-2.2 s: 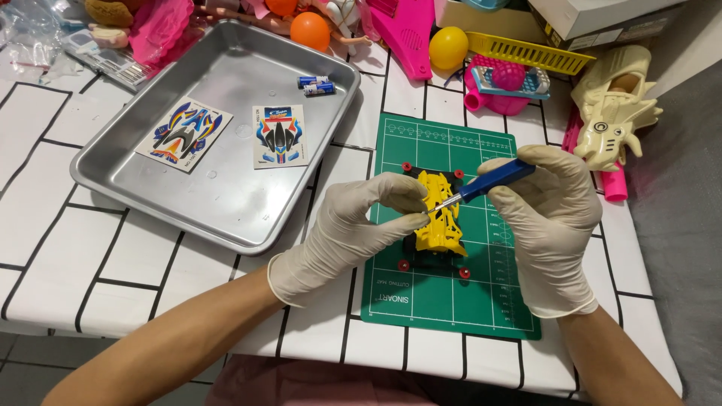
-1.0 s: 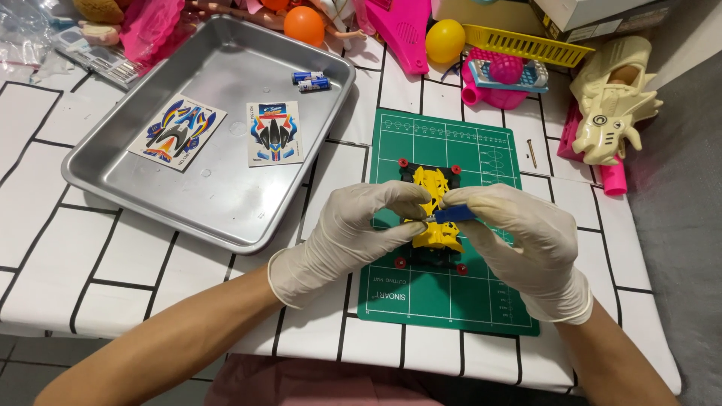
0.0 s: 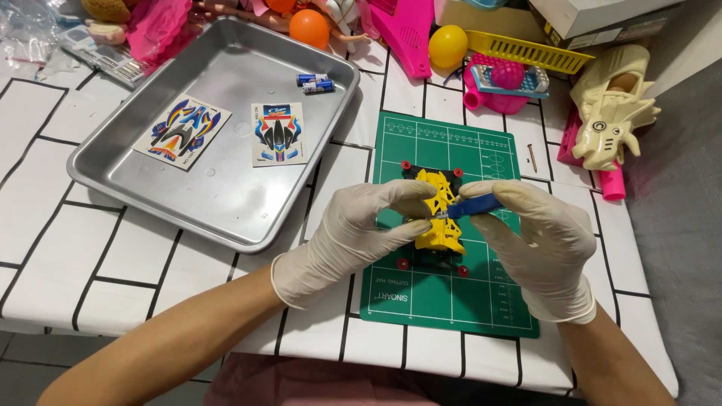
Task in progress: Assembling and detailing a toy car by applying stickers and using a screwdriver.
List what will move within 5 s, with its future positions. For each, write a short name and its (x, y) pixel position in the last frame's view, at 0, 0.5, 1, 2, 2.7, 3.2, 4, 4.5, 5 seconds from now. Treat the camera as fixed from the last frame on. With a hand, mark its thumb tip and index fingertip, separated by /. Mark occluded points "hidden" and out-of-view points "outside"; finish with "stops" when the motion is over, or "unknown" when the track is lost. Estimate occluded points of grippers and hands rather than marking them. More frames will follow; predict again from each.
blue-handled screwdriver: (467, 208) (466, 209) (480, 200) (489, 146) (486, 147) (485, 147) (484, 149) stops
left hand: (430, 230)/(430, 189) (432, 227)/(430, 193) (434, 230)/(430, 186) (436, 238)/(441, 214) stops
right hand: (468, 210)/(488, 190) (466, 210)/(486, 192) (481, 208)/(505, 182) (485, 148)/(506, 117) (481, 149)/(501, 118) (478, 150)/(500, 119) (485, 151)/(497, 117) (483, 150)/(492, 118) (471, 153)/(481, 124)

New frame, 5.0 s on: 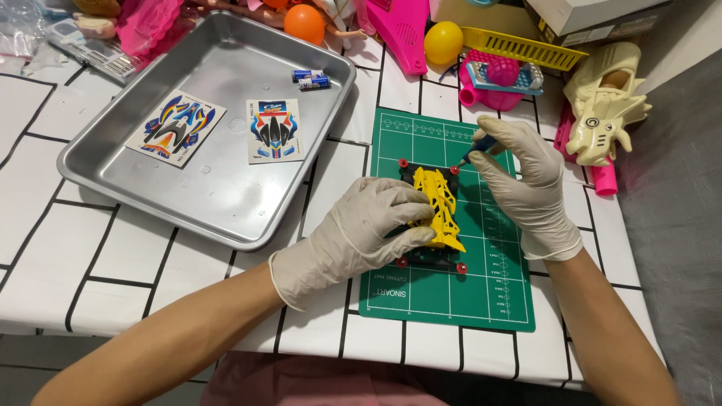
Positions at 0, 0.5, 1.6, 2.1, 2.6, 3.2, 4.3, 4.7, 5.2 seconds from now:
blue-handled screwdriver: (478, 148) (478, 146) (476, 151) (478, 152) (485, 155) (519, 165) (517, 171) (516, 170) (524, 165)
sticker sheet with blue and orange decals: (176, 129) (176, 129) (176, 129) (176, 129) (176, 129) (176, 129) (189, 105) (199, 102) (186, 112)
left hand: (436, 236)/(437, 212) (437, 235)/(438, 212) (437, 236)/(439, 211) (437, 238)/(438, 212) (436, 237)/(439, 213) (211, 118)/(190, 110) (189, 138)/(205, 139) (206, 145)/(212, 135) (249, 137)/(259, 113)
right hand: (469, 148)/(479, 119) (472, 150)/(477, 118) (469, 153)/(482, 122) (463, 156)/(473, 127) (467, 154)/(483, 127) (499, 164)/(522, 145) (496, 170)/(519, 149) (498, 170)/(519, 149) (515, 171)/(548, 136)

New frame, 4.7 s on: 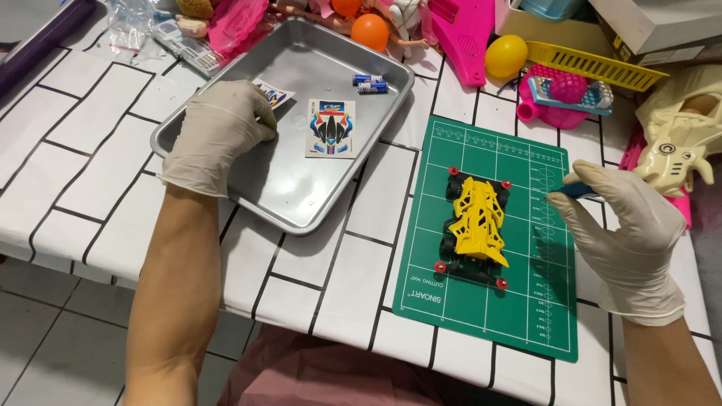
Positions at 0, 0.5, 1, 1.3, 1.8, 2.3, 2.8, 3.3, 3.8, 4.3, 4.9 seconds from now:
blue-handled screwdriver: (573, 189) (583, 185) (508, 220) (506, 220) (511, 222) (502, 224) (504, 227) (507, 230) (520, 225) (531, 155) (505, 141)
left hand: (269, 138)/(275, 129) (310, 133)/(322, 112) (438, 209)/(438, 205) (440, 210)/(441, 212) (441, 211)/(444, 211) (444, 212)/(444, 212) (448, 214)/(447, 217) (451, 219)/(455, 217) (449, 214)/(457, 207) (450, 225)/(452, 199) (457, 244)/(471, 216)
right hand: (552, 188)/(578, 168) (571, 190)/(613, 157) (508, 231)/(538, 206) (507, 231)/(538, 208) (509, 233)/(540, 210) (506, 230)/(523, 213) (502, 231)/(523, 214) (503, 237)/(530, 218) (517, 229)/(541, 212) (521, 168)/(555, 126) (499, 149)/(532, 123)

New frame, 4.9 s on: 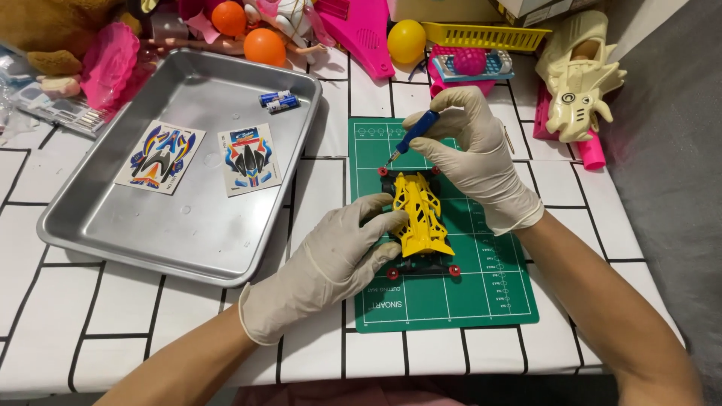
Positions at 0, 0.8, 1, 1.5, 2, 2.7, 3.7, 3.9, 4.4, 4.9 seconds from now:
blue-handled screwdriver: (414, 133) (408, 139) (403, 142) (392, 139) (388, 142) (386, 149) (383, 154) (387, 149) (384, 158) (388, 153)
right hand: (411, 142)/(432, 110) (404, 151)/(421, 120) (401, 151)/(416, 121) (391, 138)/(389, 109) (390, 138)/(379, 116) (385, 142)/(378, 125) (382, 147)/(369, 125) (382, 148)/(374, 127) (384, 148)/(372, 128) (386, 151)/(372, 122)

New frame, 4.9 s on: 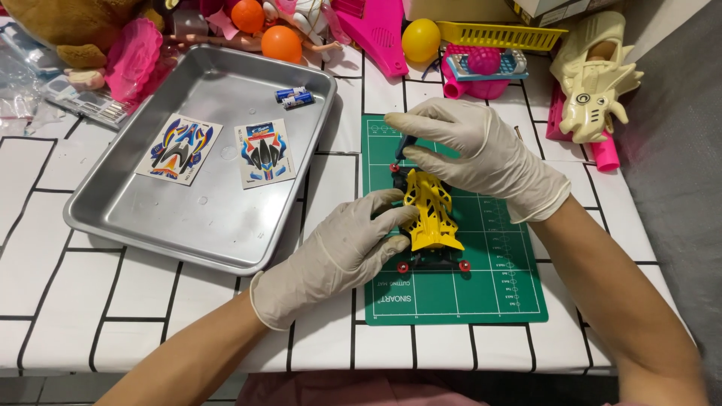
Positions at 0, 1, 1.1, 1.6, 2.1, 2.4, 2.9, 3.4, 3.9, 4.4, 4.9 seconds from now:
blue-handled screwdriver: (405, 147) (419, 134) (412, 117) (364, 119) (382, 131) (368, 118) (221, 153) (207, 169) stops
yellow toy car: (430, 218) (430, 218) (430, 218) (430, 218) (430, 218) (430, 218) (430, 218) (430, 218) (428, 212) (442, 205) (425, 214)
white cardboard box bottom: (555, 5) (555, 5) (555, 5) (555, 5) (555, 5) (555, 5) (555, 5) outside outside (592, 15) (548, 31)
left hand: (406, 242)/(418, 208) (405, 243)/(418, 209) (407, 242)/(418, 208) (410, 248)/(419, 209) (374, 149)/(372, 119) (349, 127)/(351, 111) (212, 169)/(205, 168) (357, 222)/(343, 195) (440, 230)/(395, 230) (446, 220)/(413, 208) (414, 231)/(396, 216)
right hand: (402, 145)/(389, 116) (415, 117)/(434, 126) (416, 104)/(426, 108) (374, 124)/(368, 101) (405, 125)/(393, 111) (422, 113)/(412, 89) (523, 51)/outside (523, 13)/outside (598, 4)/(606, 7) (593, 111)/(605, 110) (575, 134)/(582, 138)

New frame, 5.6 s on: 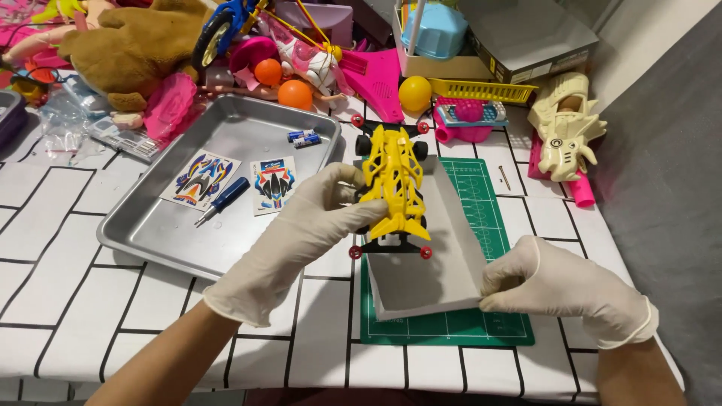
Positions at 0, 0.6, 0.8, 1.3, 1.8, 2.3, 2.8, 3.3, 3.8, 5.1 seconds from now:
yellow toy car: (391, 186) (421, 199) (424, 206) (420, 217) (398, 224) stops
dark printed box lid: (530, 39) (530, 39) (530, 39) (530, 39) (530, 39) (530, 39) (522, 36) (538, 33) (496, 48) (526, 87)
sticker sheet with black, blue and red decals: (274, 185) (274, 185) (274, 185) (274, 185) (274, 185) (274, 185) (274, 185) (274, 185) (274, 185) (328, 189)
left hand: (385, 204)/(371, 190) (416, 212)/(398, 203) (417, 222)/(402, 209) (405, 212)/(396, 211) (374, 216)/(370, 201) (377, 215)/(372, 199) (367, 207)/(363, 192) (366, 197)/(359, 187) (371, 191)/(361, 149) (310, 169)/(314, 149)
right hand: (481, 309)/(503, 311) (457, 270)/(455, 157) (427, 287)/(403, 153) (427, 275)/(390, 156) (401, 280)/(370, 175) (406, 277)/(373, 177) (565, 68)/(544, 35) (568, 54)/(562, 43) (575, 122)/(587, 111) (592, 174)/(617, 121)

